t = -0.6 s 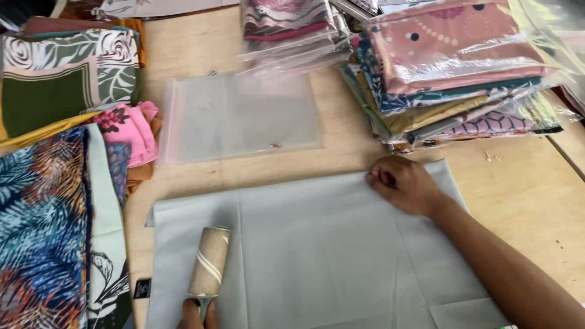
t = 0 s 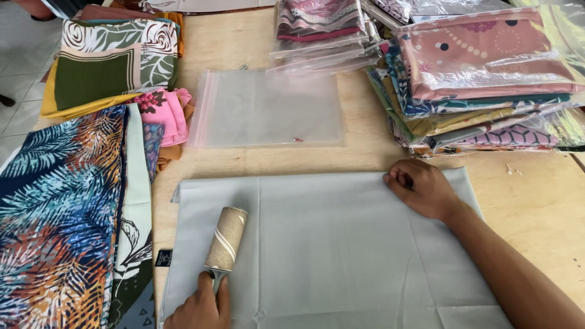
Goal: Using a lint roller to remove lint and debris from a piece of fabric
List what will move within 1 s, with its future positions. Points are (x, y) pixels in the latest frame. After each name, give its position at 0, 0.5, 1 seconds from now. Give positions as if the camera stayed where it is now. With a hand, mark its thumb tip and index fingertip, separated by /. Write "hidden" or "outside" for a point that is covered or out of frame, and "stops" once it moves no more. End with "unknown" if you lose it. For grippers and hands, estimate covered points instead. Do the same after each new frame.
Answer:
beige lint roller: (226, 243) (159, 245) (209, 247)
left hand: (227, 282)/(207, 287) (168, 282)/(146, 297) (212, 285)/(191, 293)

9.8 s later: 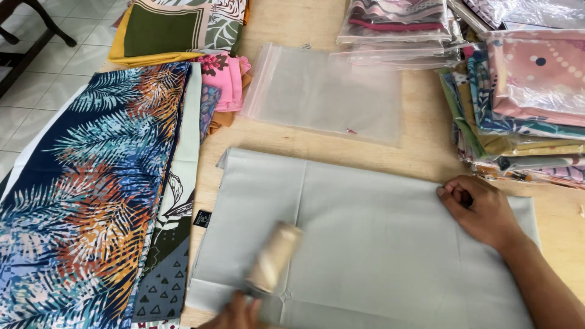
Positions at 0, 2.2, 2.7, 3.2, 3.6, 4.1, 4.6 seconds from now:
beige lint roller: (272, 261) hidden hidden (240, 244) (181, 230) (342, 284) (196, 233)

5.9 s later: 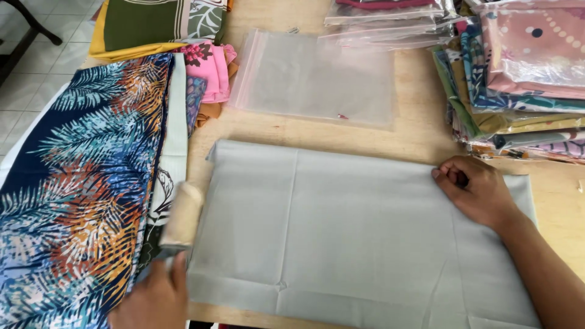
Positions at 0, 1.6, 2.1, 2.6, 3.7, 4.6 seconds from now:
beige lint roller: (182, 221) (283, 187) hidden hidden (243, 161) (225, 156)
left hand: (182, 253)/(161, 274) (270, 219)/(248, 225) unknown

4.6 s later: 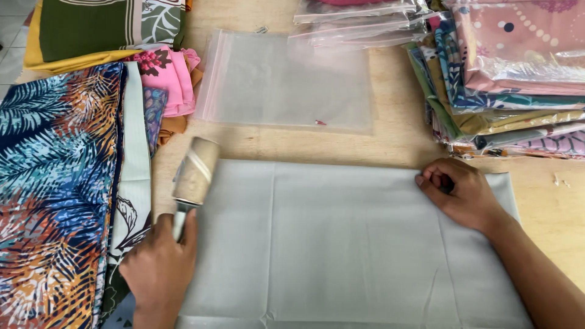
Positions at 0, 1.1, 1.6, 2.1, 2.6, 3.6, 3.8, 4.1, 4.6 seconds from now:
beige lint roller: (195, 176) (207, 177) (224, 183) (191, 177) (191, 191) (188, 182) (288, 199) (239, 188) (267, 204)
left hand: (191, 213)/(168, 233) (200, 212)/(178, 231) (218, 221)/(195, 238) (190, 220)/(174, 235) (191, 227)/(171, 242) (191, 222)/(171, 237) (274, 231)/(254, 243) (231, 225)/(214, 237) (251, 244)/(231, 256)

